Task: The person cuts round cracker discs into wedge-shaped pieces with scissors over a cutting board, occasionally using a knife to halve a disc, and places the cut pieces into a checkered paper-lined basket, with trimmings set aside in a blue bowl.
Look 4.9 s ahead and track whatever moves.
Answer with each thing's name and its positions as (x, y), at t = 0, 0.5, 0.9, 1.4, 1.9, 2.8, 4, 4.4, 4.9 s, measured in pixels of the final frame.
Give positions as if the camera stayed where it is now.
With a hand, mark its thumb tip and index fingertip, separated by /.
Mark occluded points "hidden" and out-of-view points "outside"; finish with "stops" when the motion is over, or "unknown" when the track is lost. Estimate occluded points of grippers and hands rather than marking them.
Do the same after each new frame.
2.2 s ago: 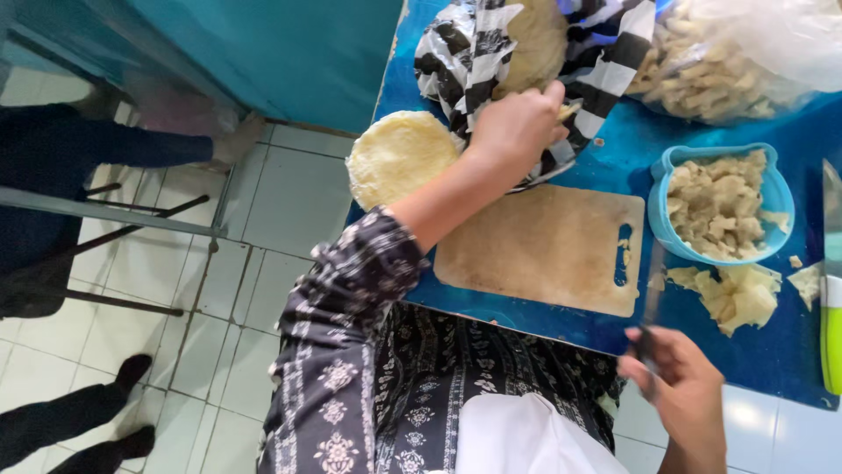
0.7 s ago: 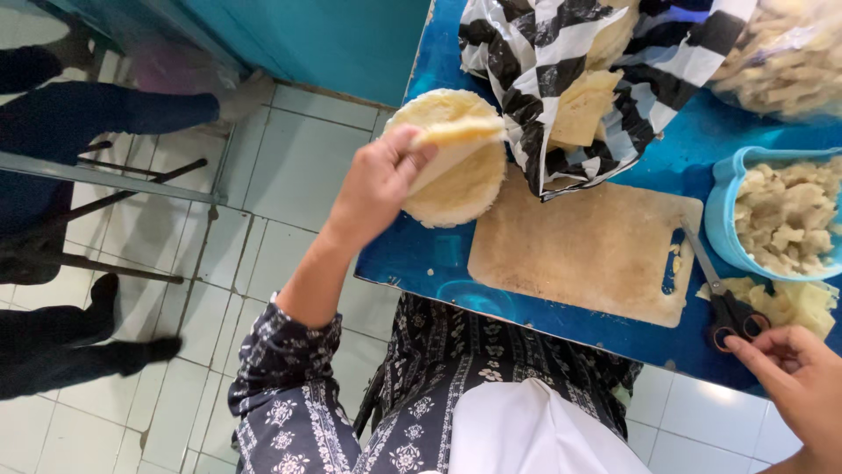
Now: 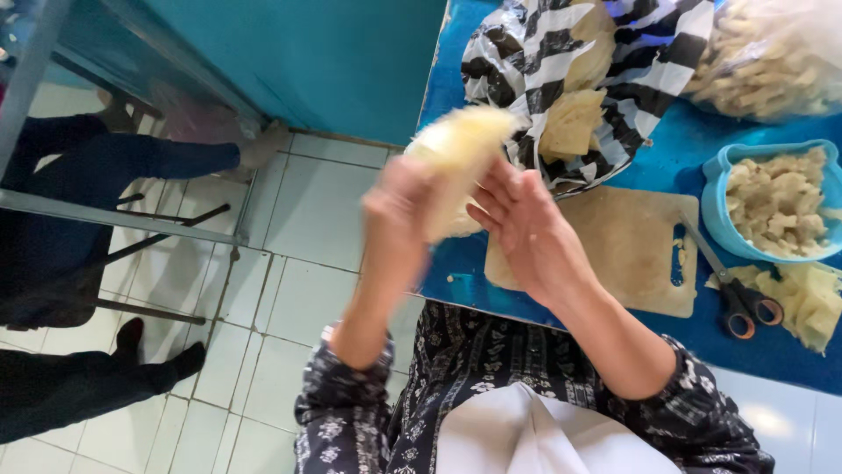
green-handled knife: outside outside outside outside outside (639, 294) (611, 288) (605, 290) (604, 290)
thin stack of yellow cracker sheets: (454, 165) (647, 266) (628, 275) (626, 235) (617, 241) stops
left hand: (432, 180)/(439, 170) (599, 259)/(592, 204) (601, 252)/(601, 222) (589, 205)/(597, 182) (587, 217)/(582, 169) (553, 212)/(554, 152) (701, 188)/(720, 144) (715, 205)/(747, 152) (720, 202)/(743, 148)
right hand: (532, 177)/(484, 157) (669, 296)/(664, 238) (650, 292)/(649, 247) (664, 212)/(675, 219) outside (640, 349)/(664, 288) (604, 339)/(628, 281) (594, 342)/(626, 288) (594, 344)/(621, 290)

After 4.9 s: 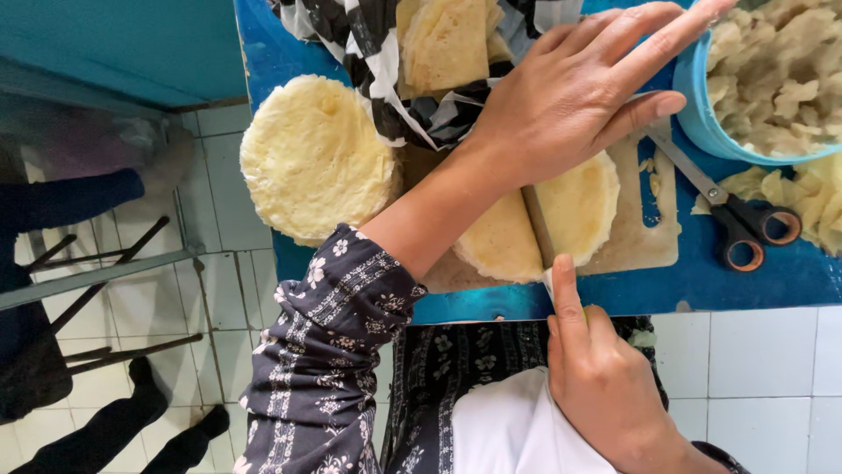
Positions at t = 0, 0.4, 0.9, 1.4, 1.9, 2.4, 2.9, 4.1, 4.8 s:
black-handled scissors: (724, 204) (724, 204) (724, 204) (724, 204) (724, 204) (736, 193) (722, 304) (564, 355) (556, 348)
green-handled knife: (549, 263) (552, 265) (554, 247) (647, 254) outside stops
thin stack of yellow cracker sheets: (538, 215) (538, 215) (538, 215) (538, 215) (538, 215) (538, 215) (557, 200) (525, 315) (519, 332)
left hand: (682, 110)/(706, 12) (681, 98)/(701, 7) (516, 195)/(521, 132) (532, 240)/(511, 175) (502, 225)/(447, 191) (514, 207)/(452, 192) (520, 211)/(478, 205) (514, 337)/(440, 274) (529, 347)/(429, 274)
right hand: (552, 329)/(569, 261) (556, 325)/(576, 258) (567, 311)/(590, 245) (634, 319)/(683, 267) outside (758, 249)/(779, 206) (728, 355)/(718, 309) (568, 410)/(552, 378) (557, 400)/(546, 375)

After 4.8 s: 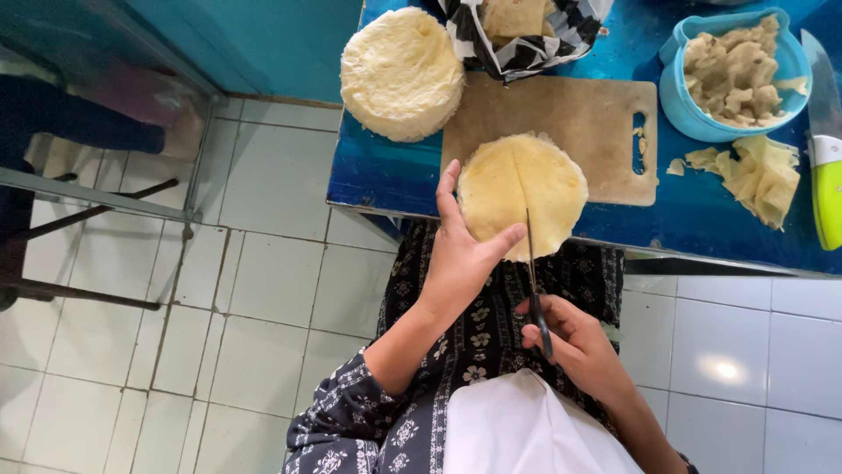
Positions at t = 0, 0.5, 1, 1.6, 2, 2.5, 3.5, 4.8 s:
black-handled scissors: (534, 290) (527, 281) (529, 279) (532, 275) (535, 268) (535, 257) (584, 193) (561, 208)
thin stack of yellow cracker sheets: (522, 196) (521, 199) (518, 197) (517, 196) (519, 198) (518, 196) (585, 119) (551, 128)
left hand: (523, 230)/(455, 165) (516, 231)/(455, 164) (513, 229)/(457, 163) (512, 236)/(457, 163) (511, 238)/(457, 164) (512, 237)/(459, 164) (559, 149)/(507, 69) (538, 99)/(534, 97)
right hand: (528, 327)/(521, 312) (520, 322)/(511, 296) (519, 317)/(511, 305) (519, 310)/(514, 296) (522, 298)/(517, 286) (525, 283)/(517, 276) (580, 211)/(573, 210) (574, 229)/(562, 221)

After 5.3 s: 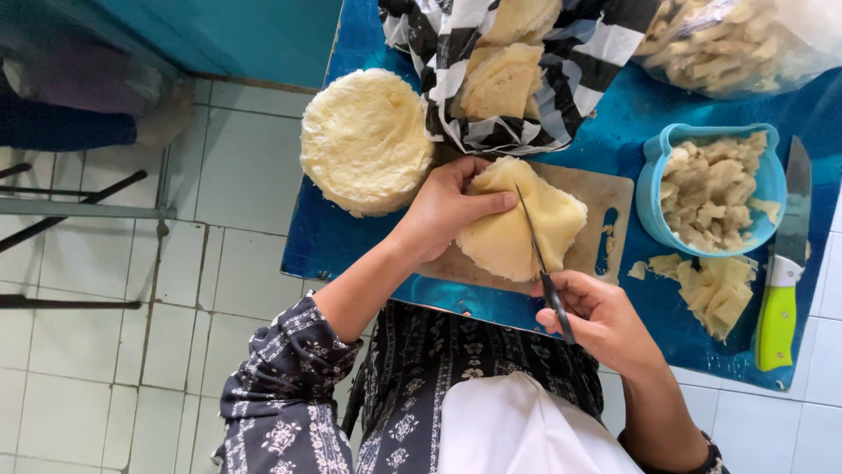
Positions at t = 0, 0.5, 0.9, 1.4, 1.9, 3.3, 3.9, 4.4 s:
black-handled scissors: (545, 271) (553, 266) (564, 251) (570, 252) (582, 258) (580, 243) (582, 243) (673, 235)
thin stack of yellow cracker sheets: (520, 220) (530, 211) (543, 199) (549, 197) (543, 196) (541, 209) (533, 225) (550, 229)
left hand: (515, 196)/(511, 177) (526, 190)/(518, 176) (530, 179)/(527, 159) (545, 186)/(545, 169) (544, 181)/(546, 177) (553, 193)/(550, 194) (555, 206)/(550, 205) (565, 246)/(573, 214)
right hand: (541, 317)/(537, 297) (550, 305)/(552, 286) (564, 292)/(561, 269) (576, 298)/(565, 277) (583, 303)/(576, 274) (580, 288)/(573, 269) (581, 285)/(581, 268) (575, 268)/(621, 221)

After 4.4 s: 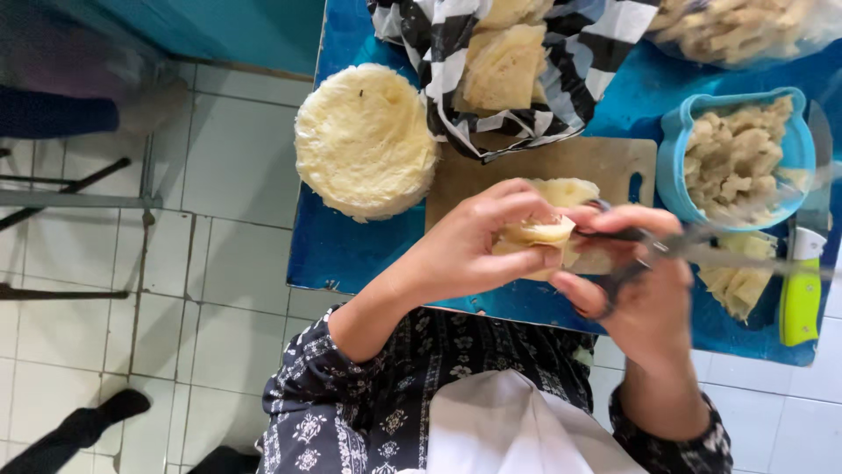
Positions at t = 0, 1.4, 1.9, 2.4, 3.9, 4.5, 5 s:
black-handled scissors: (664, 249) (532, 354) (492, 327) (487, 333) (469, 323) (509, 332) (629, 310)
thin stack of yellow cracker sheets: (533, 238) (460, 256) (455, 267) (457, 286) (442, 301) (421, 302) (476, 271)
left hand: (549, 257)/(559, 223) (454, 260)/(454, 235) (451, 276)/(440, 244) (450, 283)/(446, 278) (439, 284)/(436, 293) (432, 284)/(440, 278) (472, 285)/(463, 247)
right hand: (559, 280)/(609, 231) (547, 416)/(525, 376) (491, 378)/(492, 351) (482, 387)/(490, 353) (452, 360)/(476, 349) (499, 379)/(495, 346) (606, 357)/(593, 330)

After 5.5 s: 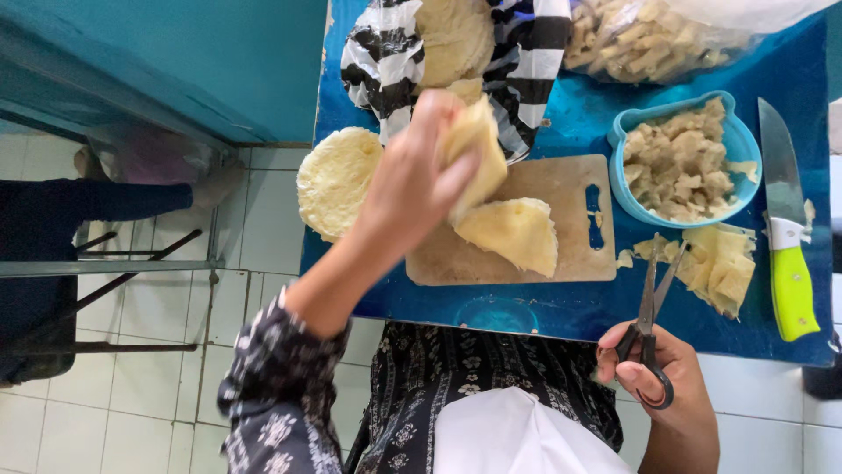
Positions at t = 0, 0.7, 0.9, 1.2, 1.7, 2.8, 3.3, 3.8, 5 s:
black-handled scissors: (646, 323) (652, 337) (629, 328) (589, 320) (547, 240) (558, 253) (543, 377) (512, 327) (550, 321)
thin stack of yellow cracker sheets: (474, 155) (503, 110) stops
half-round stack of cracker sheets: (513, 232) (517, 236) (517, 236) (518, 233) (511, 228) (520, 232) (516, 252) (502, 256) (527, 243)
wedge of cracker sheets: (482, 161) (499, 112) stops
left hand: (467, 159)/(452, 127) (464, 254)/(491, 217) (472, 252)/(481, 227) (468, 241)/(482, 224) (483, 237)/(472, 223) (490, 263)/(501, 241) (479, 275)/(486, 260) (459, 288)/(461, 242) (501, 257)/(501, 227)
right hand: (625, 367)/(611, 341) (624, 379)/(613, 350) (582, 364)/(589, 335) (549, 354)/(553, 325) (513, 253)/(537, 219) (546, 259)/(554, 229) (540, 427)/(525, 404) (490, 362)/(496, 363) (530, 361)/(530, 354)

